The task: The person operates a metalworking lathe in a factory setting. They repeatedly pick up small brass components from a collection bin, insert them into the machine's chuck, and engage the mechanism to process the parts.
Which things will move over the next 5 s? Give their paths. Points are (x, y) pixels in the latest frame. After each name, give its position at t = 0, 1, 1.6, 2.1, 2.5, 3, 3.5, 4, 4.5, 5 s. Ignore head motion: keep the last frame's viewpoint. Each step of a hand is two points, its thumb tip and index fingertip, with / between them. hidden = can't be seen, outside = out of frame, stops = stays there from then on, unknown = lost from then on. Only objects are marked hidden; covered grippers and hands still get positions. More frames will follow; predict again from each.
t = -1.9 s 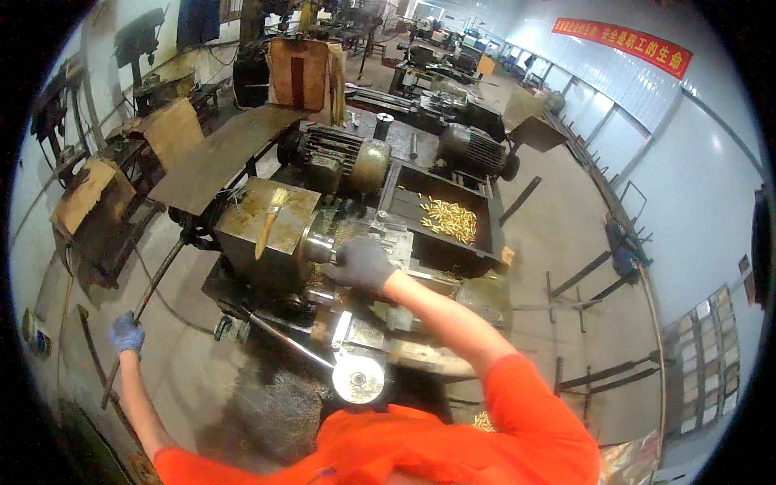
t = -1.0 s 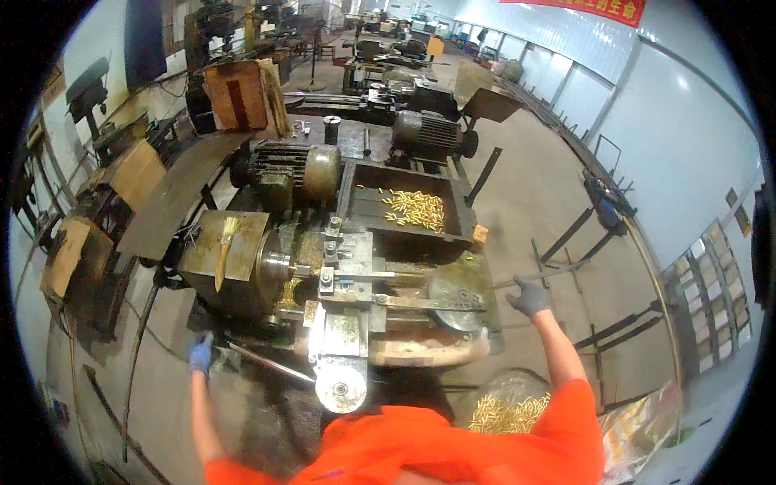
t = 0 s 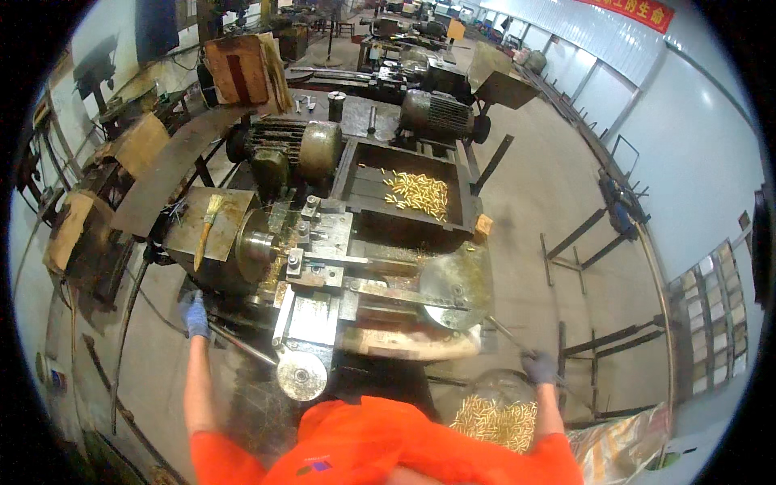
chrome lever with black knob and round hub: (240, 343) (239, 343) (237, 347) (238, 367) (237, 394) stops
long steel feed lever: (538, 359) (529, 384) (523, 387) (551, 308) (552, 354) (551, 365) stops
steel lathe carriage with tool holders: (316, 269) (319, 268) (314, 271) (322, 281) (314, 296) (311, 295) (315, 292) stops
left hand: (198, 291)/(198, 292) (198, 287)/(198, 287) (196, 291)/(195, 292) (193, 339)/(194, 341) (188, 384)/(189, 384) (186, 385)/(188, 386) (187, 382)/(187, 382) (222, 366)/(219, 362) stops
right hand: (525, 358)/(534, 356) (540, 407)/(548, 411) (518, 382)/(527, 381) (550, 312)/(557, 313) (567, 360)/(571, 362) (561, 373)/(569, 375) (558, 380)/(564, 383) stops

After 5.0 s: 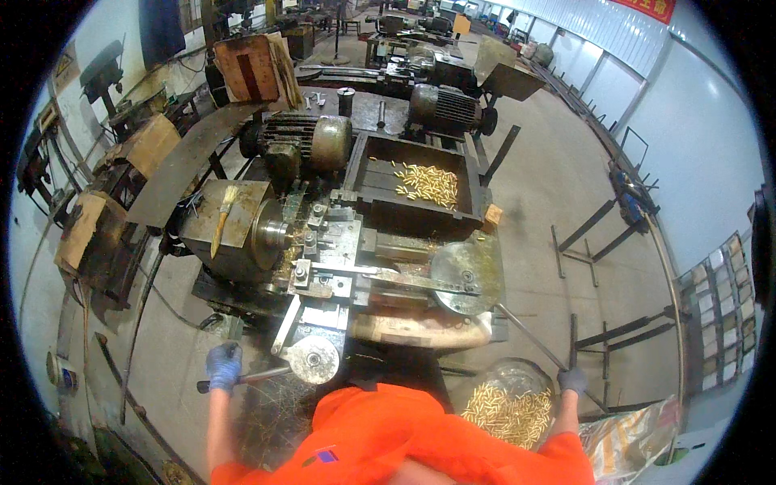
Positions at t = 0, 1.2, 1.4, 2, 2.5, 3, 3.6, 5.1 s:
long steel feed lever: (555, 359) (558, 369) (557, 369) (555, 374) (554, 376) (551, 381) (546, 380) (552, 267)
left hand: (238, 350)/(235, 346) (239, 347)/(235, 346) (238, 348)/(234, 346) (238, 348)/(234, 346) (237, 347)/(233, 343) (236, 346)/(233, 344) (237, 347)/(233, 344) (213, 371)/(213, 375)
right hand: (563, 370)/(571, 375) (561, 380)/(569, 383) (559, 378)/(568, 384) (559, 387)/(565, 390) (558, 392)/(564, 395) (554, 395)/(560, 397) (548, 398)/(562, 402) (540, 268)/(548, 265)

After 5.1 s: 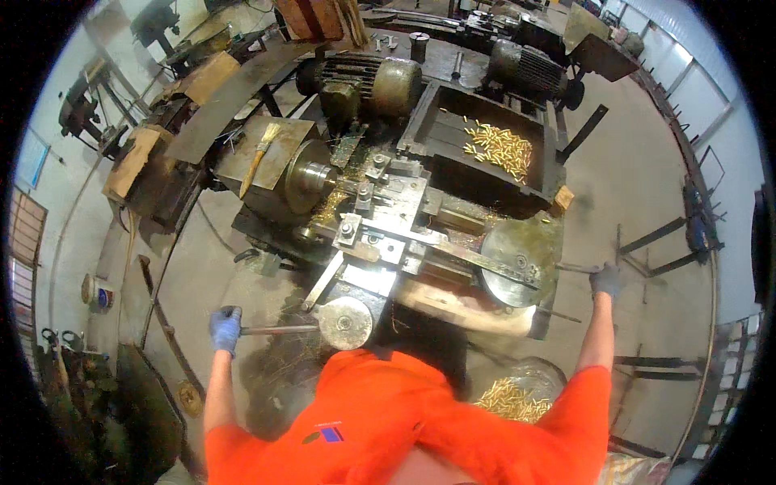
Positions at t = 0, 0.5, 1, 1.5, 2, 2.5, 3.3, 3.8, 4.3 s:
chrome lever with black knob and round hub: (272, 330) (278, 377) (275, 374) (281, 367) (281, 367) (281, 367) (281, 367) (281, 367) (280, 360)
long steel feed lever: (609, 272) (607, 307) (603, 332) (580, 357) (578, 369) (582, 367) (582, 371) (582, 373) (579, 377)
steel lathe carriage with tool holders: (381, 230) (368, 247) (365, 244) (360, 236) (371, 226) (378, 230) (365, 236) (371, 237) (371, 240)
long curly brass shaving: hidden hidden hidden hidden hidden (333, 193) (247, 268) hidden hidden
left hand: (236, 310)/(237, 314) (253, 377)/(257, 385) (253, 377)/(257, 384) (318, 301)/(315, 281) (399, 264)/(397, 256) (360, 249)/(365, 232) (194, 283)/(190, 280) (238, 335)/(238, 330) (304, 359)/(302, 349)
right hand: (597, 269)/(605, 268) (596, 288)/(599, 299) (591, 310)/(596, 321) (571, 346)/(577, 351) (567, 349)/(574, 354) (574, 361)/(583, 366) (594, 407)/(597, 413) (590, 408)/(594, 418) (585, 417)/(590, 422)

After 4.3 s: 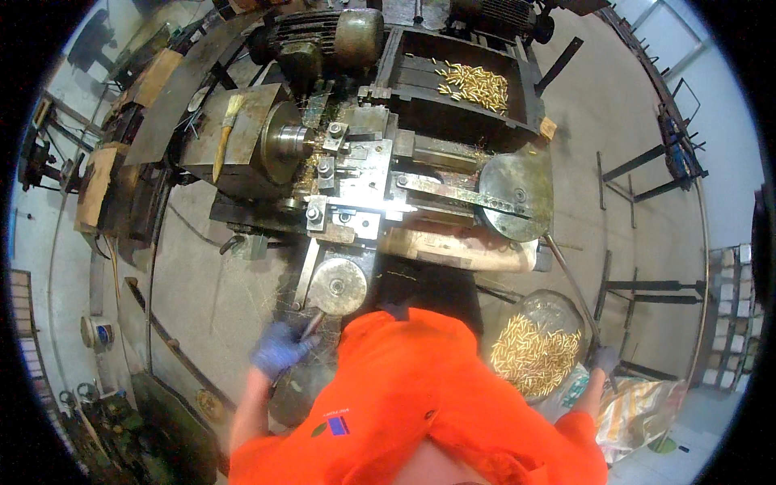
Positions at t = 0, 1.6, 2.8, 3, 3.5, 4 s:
chrome lever with black knob and round hub: (296, 346) (302, 338) (268, 267) (270, 252) (265, 250) (279, 249)
long steel feed lever: (586, 308) (566, 328) (601, 239) (585, 283) (567, 306) (608, 194)
steel lathe carriage with tool holders: (355, 196) (349, 195) (373, 180) (365, 173) (356, 171) (401, 170)
left hand: (317, 336)/(312, 325) (319, 334)/(312, 328) (227, 222)/(229, 227) (234, 199)/(232, 201) (229, 200)/(228, 203) (236, 214)/(238, 212)
right hand: (597, 347)/(603, 352) (562, 324)/(574, 324) (580, 230)/(586, 233) (562, 258)/(573, 265) (546, 273)/(559, 268) (555, 202)/(568, 185)

